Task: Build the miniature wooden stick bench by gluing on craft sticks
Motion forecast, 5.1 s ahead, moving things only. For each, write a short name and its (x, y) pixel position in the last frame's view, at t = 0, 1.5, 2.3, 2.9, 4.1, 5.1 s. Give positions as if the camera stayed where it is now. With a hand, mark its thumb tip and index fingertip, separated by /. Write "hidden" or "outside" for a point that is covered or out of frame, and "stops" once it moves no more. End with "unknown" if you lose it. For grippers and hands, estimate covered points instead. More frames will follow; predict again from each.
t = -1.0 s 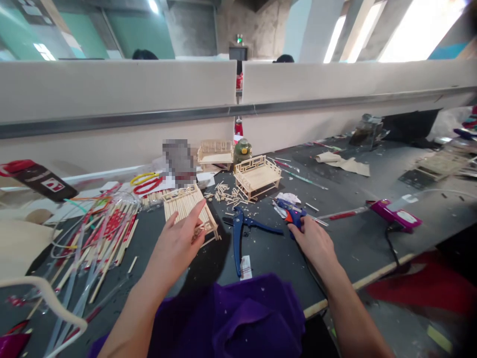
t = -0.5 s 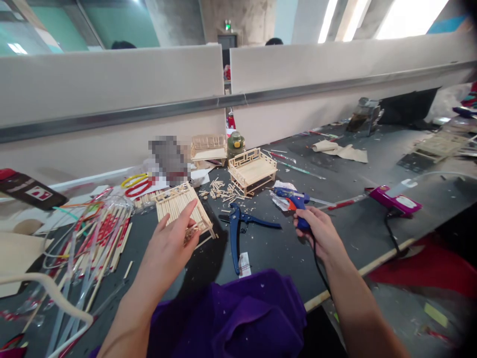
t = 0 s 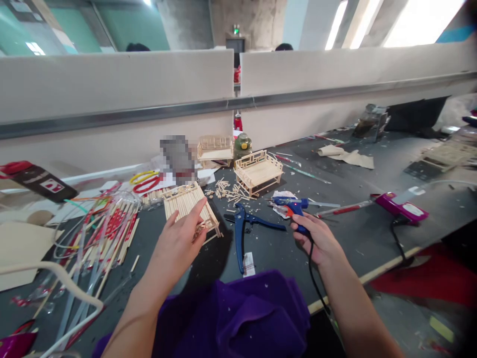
blue hot glue gun: (296, 210) (245, 234) (245, 233) (245, 234) (240, 236) (250, 236)
right hand: (291, 216)/(295, 216) (235, 248)/(233, 249) (235, 248)/(234, 249) (235, 247)/(236, 252) (231, 252)/(228, 248) (239, 248)/(240, 259)

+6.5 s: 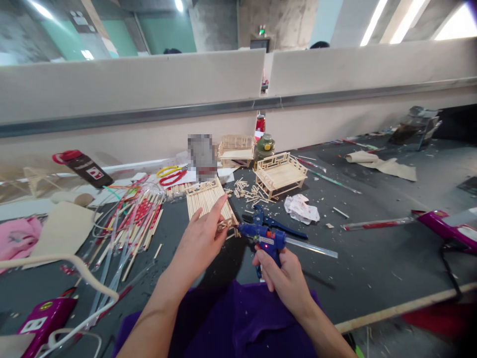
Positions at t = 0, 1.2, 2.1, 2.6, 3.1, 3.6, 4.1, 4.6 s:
blue hot glue gun: (268, 240) (269, 241) (311, 231) (313, 219) (312, 222) stops
right hand: (259, 250)/(256, 261) (259, 250)/(259, 258) (309, 234)/(296, 235) (319, 217)/(311, 214) (305, 238)/(322, 214) (237, 229)/(235, 192) (232, 228)/(233, 194) (245, 222)/(243, 194)

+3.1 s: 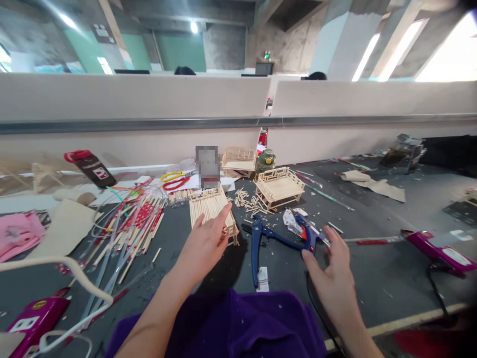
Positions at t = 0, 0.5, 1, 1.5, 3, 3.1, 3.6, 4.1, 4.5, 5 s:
left hand: (226, 233)/(231, 205) (224, 234)/(231, 206) (224, 233)/(230, 206) (224, 233)/(230, 205) (219, 236)/(219, 203) (219, 236)/(219, 203) (221, 236)/(219, 204) (221, 236)/(220, 203) (222, 236)/(220, 203) (184, 202)/(186, 204)
right hand: (302, 249)/(318, 227) (237, 236)/(238, 201) (233, 236)/(236, 202) (246, 230)/(245, 204) (231, 245)/(224, 247) (231, 245)/(223, 244) (231, 245)/(221, 242) (231, 244)/(221, 241) (232, 244)/(221, 241) (249, 224)/(245, 234)

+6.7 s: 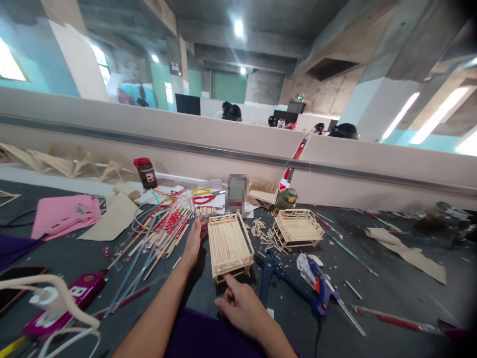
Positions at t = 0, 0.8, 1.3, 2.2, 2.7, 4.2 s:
miniature wooden stick bench: (230, 246) (220, 247) (219, 248) (210, 246) (211, 245) (221, 251)
left hand: (198, 218)/(205, 216) (187, 222)/(191, 231) (176, 218)/(185, 218) (175, 218)/(187, 224) (177, 221)/(190, 225) (188, 221)/(196, 228)
right hand: (218, 303)/(215, 279) (237, 265)/(238, 271) (243, 270)/(247, 266) (246, 272)/(247, 243) (243, 272)/(245, 243) (251, 268)/(244, 259)

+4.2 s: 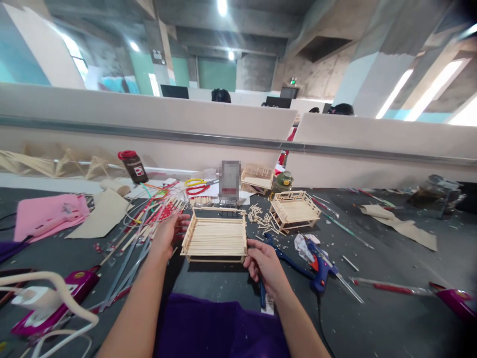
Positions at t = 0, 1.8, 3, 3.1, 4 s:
left hand: (180, 211)/(189, 218) (182, 251)/(188, 253) (182, 224)/(180, 221) (182, 225)/(180, 221) (178, 224)/(176, 221)

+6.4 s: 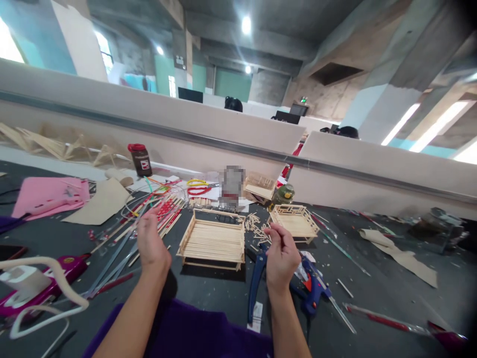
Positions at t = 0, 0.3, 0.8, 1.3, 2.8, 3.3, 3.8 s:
right hand: (276, 230)/(272, 225) (274, 232)/(273, 226) (264, 233)/(257, 231) (255, 235)/(250, 234) (265, 234)/(258, 234) (259, 238)/(251, 240) (254, 239)/(249, 238)

